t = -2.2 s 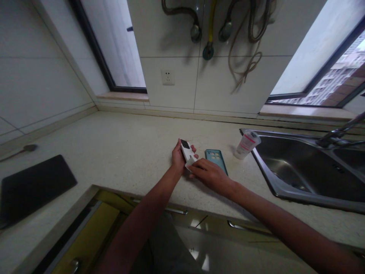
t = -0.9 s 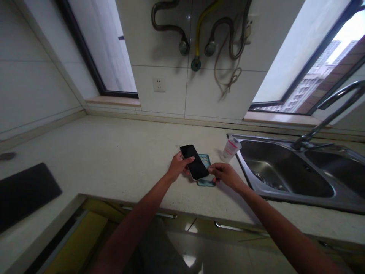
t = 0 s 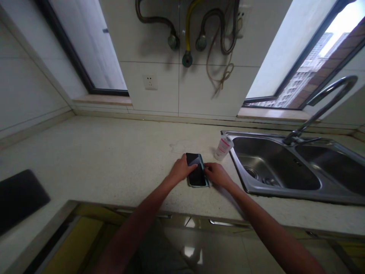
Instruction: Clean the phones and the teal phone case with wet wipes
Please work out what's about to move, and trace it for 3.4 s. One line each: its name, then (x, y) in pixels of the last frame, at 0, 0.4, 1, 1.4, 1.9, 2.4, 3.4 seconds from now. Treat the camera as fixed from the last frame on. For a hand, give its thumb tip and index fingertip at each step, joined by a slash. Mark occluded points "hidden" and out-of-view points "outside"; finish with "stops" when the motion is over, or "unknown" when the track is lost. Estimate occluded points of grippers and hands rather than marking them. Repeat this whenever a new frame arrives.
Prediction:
white smartphone with black screen: (196, 170) (196, 169) (192, 159) (189, 155) (187, 155) (185, 154) (180, 156)
teal phone case: (204, 169) (203, 169) (193, 175) (187, 173) (186, 173) (185, 172) (183, 173)
white wet wipe: hidden hidden (204, 165) (199, 166) (197, 169) (196, 168) (206, 160)
left hand: (198, 166)/(191, 159) (200, 164)/(191, 156) (188, 152)/(187, 154) (186, 148)/(186, 151) (183, 150)/(184, 152) (180, 148)/(181, 150) (178, 148)/(176, 148)
right hand: (205, 170)/(202, 171) (201, 167)/(201, 168) (195, 154)/(202, 159) (193, 153)/(199, 159) (192, 155)/(193, 160) (187, 162)/(192, 165) (196, 156)/(196, 153)

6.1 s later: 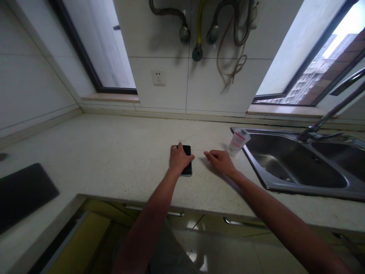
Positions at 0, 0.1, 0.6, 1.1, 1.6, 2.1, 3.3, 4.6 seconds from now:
teal phone case: (186, 175) (186, 175) (183, 175) (183, 175) (186, 175) (182, 176) (179, 173) (192, 159)
left hand: (191, 156)/(181, 144) (192, 156)/(181, 145) (166, 157)/(169, 160) (165, 155)/(165, 156) (192, 159)/(178, 152) (190, 159)/(178, 153) (186, 155)/(175, 150) (190, 148)/(183, 147)
right hand: (205, 152)/(209, 163) (204, 153)/(209, 163) (203, 161)/(215, 166) (198, 163)/(210, 168) (198, 163)/(208, 169) (198, 162)/(208, 169) (200, 157)/(209, 165) (193, 169)/(190, 165)

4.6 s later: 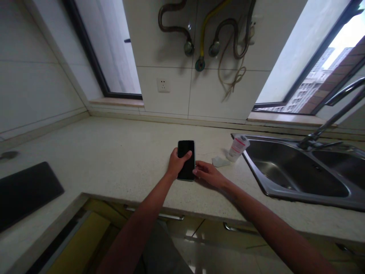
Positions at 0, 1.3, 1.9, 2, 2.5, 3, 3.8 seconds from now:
white smartphone with black screen: (186, 160) (185, 161) (188, 153) (189, 153) (188, 153) (184, 155) (170, 153)
teal phone case: (193, 162) (192, 162) (192, 153) (192, 152) (191, 153) (192, 149) (194, 167)
left hand: (191, 151)/(184, 151) (185, 146)/(185, 150) (201, 165)/(179, 143) (201, 165)/(179, 143) (198, 166)/(183, 142) (188, 169)/(192, 154) (177, 157)/(164, 147)
right hand: (193, 172)/(190, 168) (192, 182)/(191, 174) (197, 170)/(193, 165) (197, 171)/(192, 164) (197, 172)/(191, 162) (203, 163)/(200, 156) (205, 165)/(203, 162)

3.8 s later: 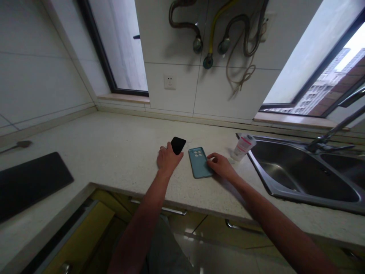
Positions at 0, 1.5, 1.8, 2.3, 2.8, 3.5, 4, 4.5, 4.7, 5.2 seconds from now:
white wet wipe: (226, 159) (226, 159) (226, 159) (226, 159) (226, 159) (229, 157) (222, 145) (214, 150) (211, 152) (211, 154)
clear bottle with pink label: (244, 148) (242, 144) (226, 143) (220, 147) (225, 144) (243, 141) (243, 140) (248, 140) (249, 138) (233, 143)
left hand: (182, 153)/(169, 143) (220, 151)/(214, 142) (221, 147)/(214, 145) (205, 142)/(207, 148) (205, 138)/(208, 143) (226, 159)/(215, 155) (214, 145)/(209, 147) unknown
right hand: (209, 162)/(207, 159) (242, 141)/(241, 143) (234, 140)/(231, 142) (228, 140)/(224, 144) (237, 140)/(232, 143) (257, 141)/(250, 140) (258, 139)/(250, 139) (266, 134)/(257, 134) (244, 139)/(245, 133) (223, 146)/(229, 139)

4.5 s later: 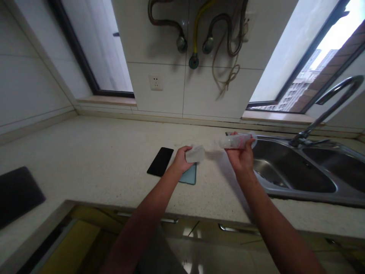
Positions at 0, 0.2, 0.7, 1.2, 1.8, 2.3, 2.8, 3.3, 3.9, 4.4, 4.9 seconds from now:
teal phone case: (189, 173) (189, 173) (189, 173) (189, 173) (189, 173) (189, 173) (189, 173) (189, 173) (189, 173) (189, 173) (196, 168)
white wet wipe: (201, 155) (199, 157) (199, 159) (195, 158) (194, 156) (195, 158) (196, 158) (192, 153) (195, 160) (208, 162) (209, 163)
clear bottle with pink label: (236, 142) (236, 140) (221, 146) (212, 154) (224, 146) (225, 145) (217, 149) (227, 145) stops
right hand: (253, 135)/(244, 135) (232, 142)/(232, 135) (212, 150)/(217, 142) (203, 159)/(207, 149) (232, 139)/(231, 141) (217, 144)/(222, 141) (208, 148)/(213, 143) (217, 145)/(226, 143) (207, 154)/(211, 145) (209, 150)/(214, 156) (207, 151)/(209, 155)

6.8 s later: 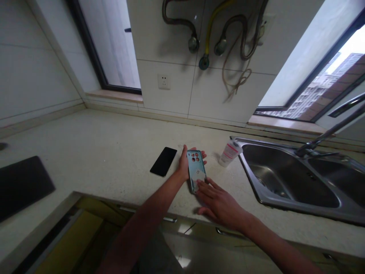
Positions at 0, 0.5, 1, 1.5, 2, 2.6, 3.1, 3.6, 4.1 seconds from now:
teal phone case: (197, 170) (199, 173) (199, 174) (196, 174) (196, 179) (194, 182) (195, 181) (193, 185) (193, 186)
white wet wipe: (199, 181) (203, 157) (202, 159) (193, 178) (206, 186) (195, 160) (195, 177) (195, 199) (207, 173)
left hand: (184, 145)/(195, 149) (191, 149)/(204, 152) (191, 151)/(204, 151) (186, 148)/(199, 151) (188, 150)/(199, 153) (188, 151)/(200, 152) (188, 152)/(200, 156) stops
right hand: (197, 212)/(193, 192) (195, 178)/(201, 159) (182, 178)/(189, 156) (187, 197)/(192, 168) (201, 208)/(200, 199) (189, 178)/(191, 160) (183, 186)/(181, 167) (202, 202)/(191, 204) (208, 172)/(204, 167)

